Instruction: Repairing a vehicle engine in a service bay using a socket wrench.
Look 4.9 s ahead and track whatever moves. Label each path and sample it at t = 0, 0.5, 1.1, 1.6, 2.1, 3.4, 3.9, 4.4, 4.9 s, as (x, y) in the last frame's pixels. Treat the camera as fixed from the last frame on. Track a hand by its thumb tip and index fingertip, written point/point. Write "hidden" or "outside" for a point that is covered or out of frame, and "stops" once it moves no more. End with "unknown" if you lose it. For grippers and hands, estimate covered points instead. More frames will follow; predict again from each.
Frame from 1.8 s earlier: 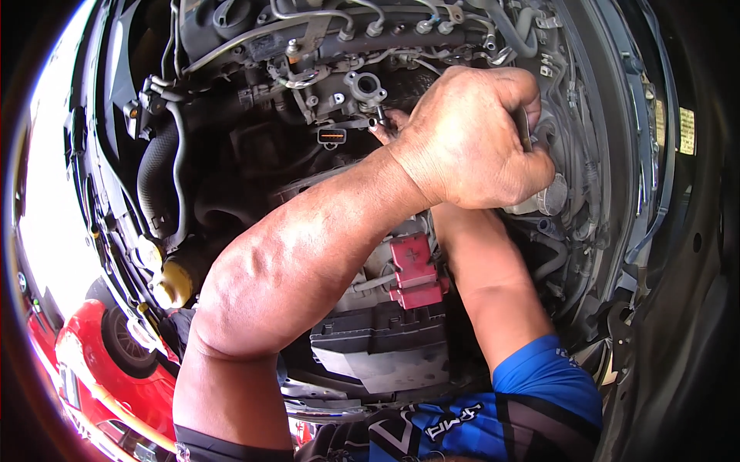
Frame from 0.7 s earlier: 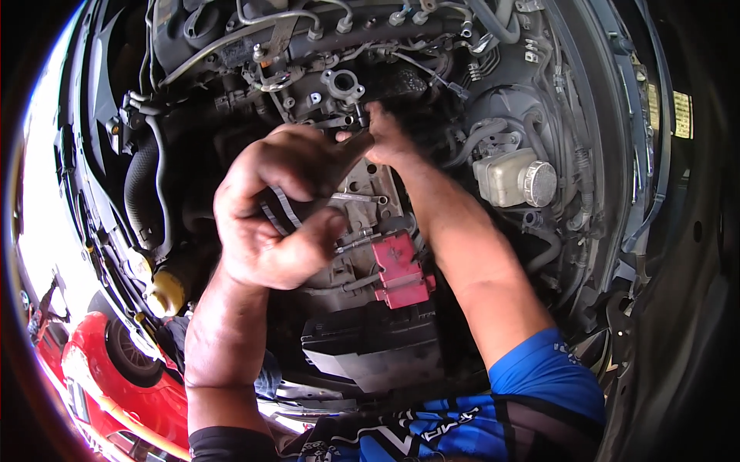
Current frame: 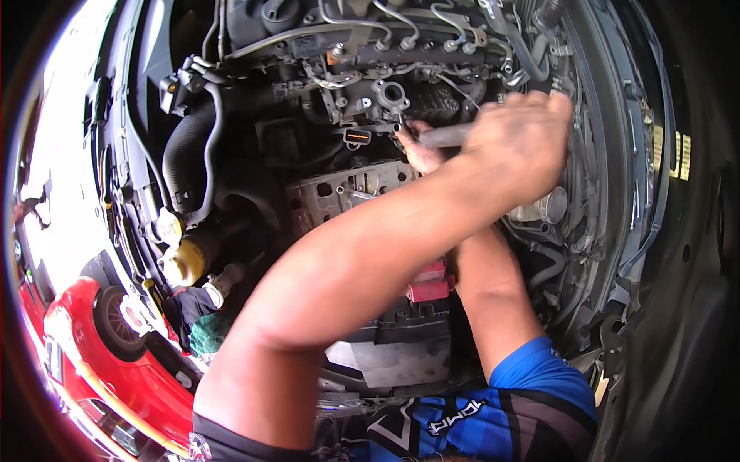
metal cheater pipe: (457, 136) (319, 171) (344, 223) (363, 226) (363, 249) stops
ratchet wrench with blue-grey handle: (410, 134) (397, 145) (418, 141) (405, 148) (473, 128) (488, 113) (519, 150) (515, 163) (506, 189)
long socket extension bar: (401, 120) (408, 124) (414, 124) (420, 123) (423, 125) (462, 99) (436, 114) (373, 155) (337, 228)
left hand: (546, 151)/(542, 120) (267, 181)/(252, 166) (295, 216)/(291, 209) (322, 224)/(301, 218) (336, 229)/(309, 192) (347, 232)/(333, 185) (344, 232)/(328, 183) (330, 204)/(299, 160) (339, 204)/(328, 189)
right hand: (400, 132)/(406, 130) (384, 143)/(410, 117) (410, 139)/(422, 116) (413, 134)/(416, 113) (424, 135)/(430, 125) (463, 118)/(471, 106) (460, 142)/(462, 133) (436, 173)/(432, 157) (421, 178)/(434, 151)

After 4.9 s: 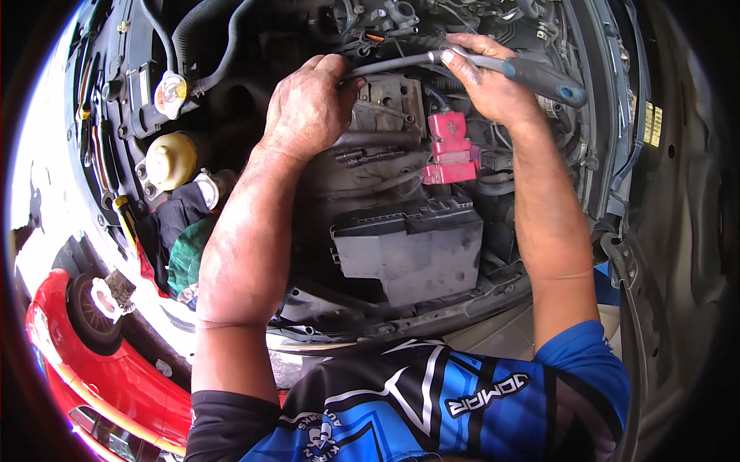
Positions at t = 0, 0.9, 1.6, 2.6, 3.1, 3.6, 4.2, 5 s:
ratchet wrench with blue-grey handle: (518, 72) (564, 201) (559, 198) (559, 188) (549, 176) (542, 159) (427, 47) (344, 179)
long socket extension bar: (387, 65) (356, 105) (373, 126) (362, 119) stops
short chrome extension with socket: (376, 157) (376, 157) (376, 157) (376, 161) (375, 164) (394, 145) (386, 99) (304, 37)
left hand: (358, 83)/(345, 70) (332, 122)/(325, 106) (338, 135)/(337, 124) (360, 158)/(355, 156) (352, 175)/(352, 171) (374, 152)/(369, 147) (391, 113)/(388, 113) (317, 33)/(320, 36)
right hand: (442, 59)/(449, 42) (518, 164)/(520, 144) (514, 165)/(513, 148) (520, 164)/(509, 159) (510, 158)/(499, 168) (506, 154)/(496, 138) (419, 83)/(408, 77) (375, 158)/(372, 159)

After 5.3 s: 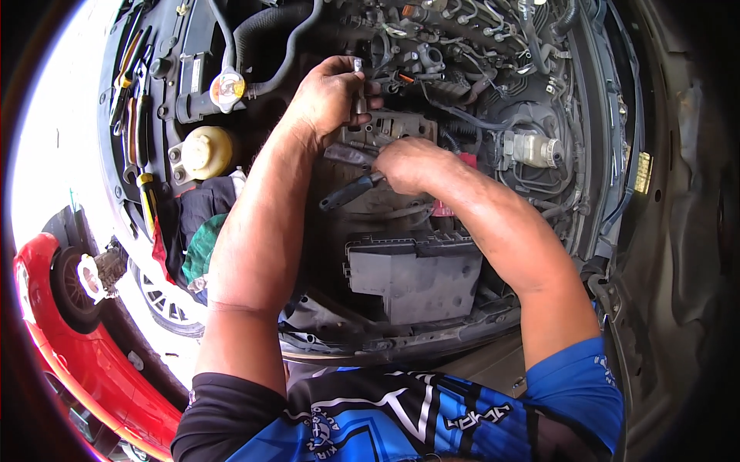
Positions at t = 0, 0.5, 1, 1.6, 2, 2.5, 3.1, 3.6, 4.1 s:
ratchet wrench with blue-grey handle: (361, 186) (473, 77) (481, 77) (482, 83) (456, 104) (506, 87) (444, 52) (451, 45) (460, 46)
short chrome extension with socket: (360, 85) (370, 71) (378, 73) (371, 101) (369, 123) (419, 71) (418, 86) hidden hidden
left hand: (361, 73)/(367, 67) (358, 60)/(358, 46) (374, 69)/(366, 56) (320, 62)/(323, 59) (321, 69)/(326, 59) (367, 72)/(354, 74) (383, 102)/(371, 93) (380, 123)/(364, 100) (380, 129)/(366, 105)
right hand: (405, 176)/(398, 176) (449, 58)/(429, 57) (446, 51)/(430, 40) (457, 65)/(428, 70) (435, 84)/(412, 91) (480, 68)/(476, 69) (449, 29)/(451, 29) outside/(454, 5) (458, 19)/(452, 28)

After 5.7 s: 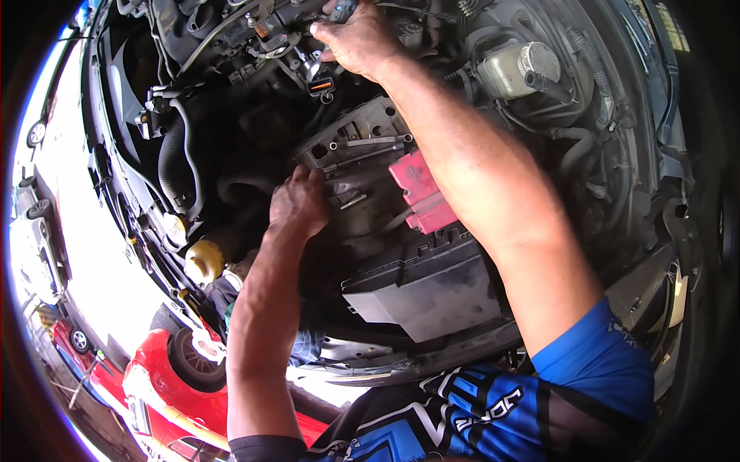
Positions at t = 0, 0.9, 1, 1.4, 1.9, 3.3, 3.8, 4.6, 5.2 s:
metal cheater pipe: (338, 187) outside outside outside hidden (125, 285) (152, 265) (155, 258) (155, 258)
ratchet wrench with blue-grey handle: (330, 29) (333, 29) (328, 32) hidden hidden (300, 56) (289, 65) (354, 36) (328, 93)
short chrome extension with socket: (308, 60) (303, 54) (306, 53) hidden hidden (300, 53) (302, 63) (307, 83) (257, 173)
right hand: (314, 27)/(329, 15) (315, 33)/(332, 11) (313, 29)/(330, 9) (317, 30)/(330, 25) (278, 69)/(282, 55) (312, 62)/(317, 50) (299, 70)/(309, 53) (368, 19)/(369, 23) (294, 121)/(302, 111)

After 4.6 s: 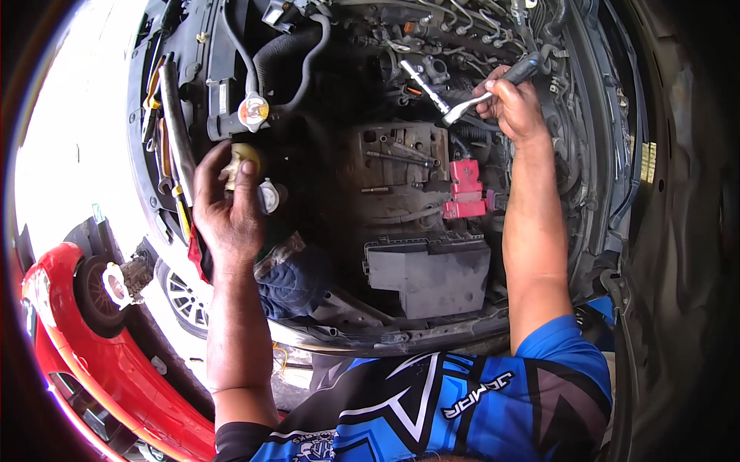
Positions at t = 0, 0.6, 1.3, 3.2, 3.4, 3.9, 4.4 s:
ratchet wrench with blue-grey handle: (497, 87) (460, 102) (391, 133) (400, 177) stops
short chrome extension with socket: (423, 85) (360, 118) (350, 92) hidden hidden hidden hidden
left hand: (255, 160)/(237, 139) (384, 109)/(389, 101) (366, 97)/(361, 94) (362, 64)/(353, 60) (361, 67)/(351, 66) (356, 61)/(350, 60) (362, 63)/(352, 63)
right hand: (492, 79)/(486, 80) (412, 103)/(413, 100) (419, 155)/(416, 150) (599, 131)/(624, 122) (603, 136)/(625, 127) (596, 138)/(617, 126) (599, 141)/(617, 131)

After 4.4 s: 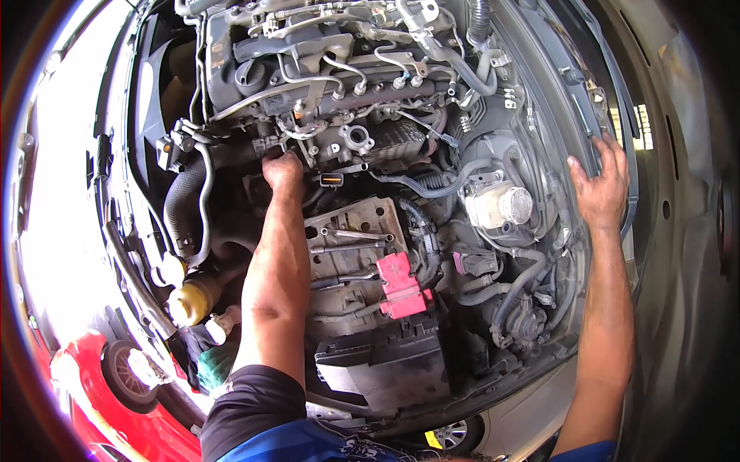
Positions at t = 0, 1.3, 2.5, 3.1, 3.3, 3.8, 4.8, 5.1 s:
short chrome extension with socket: hidden hidden (277, 148) (288, 164) (279, 161) (285, 150) stops
left hand: (291, 145)/(283, 146) (265, 154)/(262, 152) (282, 150)/(288, 154) (280, 143)/(289, 148) (270, 146)/(278, 152) (284, 145)/(289, 153) (280, 147)/(283, 148) (281, 147)/(278, 144)

